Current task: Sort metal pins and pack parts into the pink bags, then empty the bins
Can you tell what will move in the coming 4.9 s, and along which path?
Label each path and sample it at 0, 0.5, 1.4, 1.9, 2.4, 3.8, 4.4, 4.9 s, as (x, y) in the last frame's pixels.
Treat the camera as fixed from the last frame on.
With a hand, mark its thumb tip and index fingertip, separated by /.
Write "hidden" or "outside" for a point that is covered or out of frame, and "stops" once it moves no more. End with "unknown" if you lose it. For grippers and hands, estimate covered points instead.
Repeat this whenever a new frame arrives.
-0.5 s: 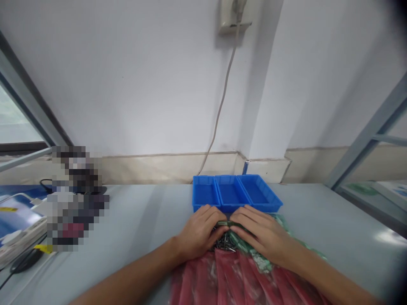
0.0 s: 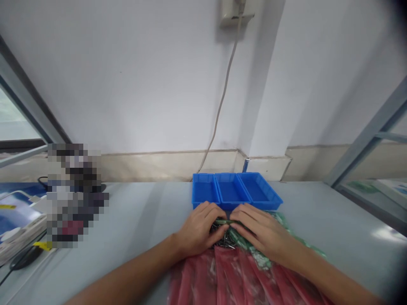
small green plastic bag: (227, 222) (227, 223) (226, 217) (227, 216) (227, 216) (227, 216) (231, 216) (230, 212)
left hand: (226, 226)/(226, 223) (223, 225)/(225, 223) (224, 222)/(222, 222) (220, 219)/(222, 222) (219, 221)/(224, 207) (220, 219)/(222, 217) (220, 220)/(225, 212) (222, 220)/(222, 222)
right hand: (235, 226)/(230, 224) (235, 229)/(230, 227) (237, 219)/(231, 216) (235, 224)/(231, 218) (236, 222)/(234, 222) (238, 216)/(232, 212) (240, 210)/(239, 208) (240, 210)/(239, 208)

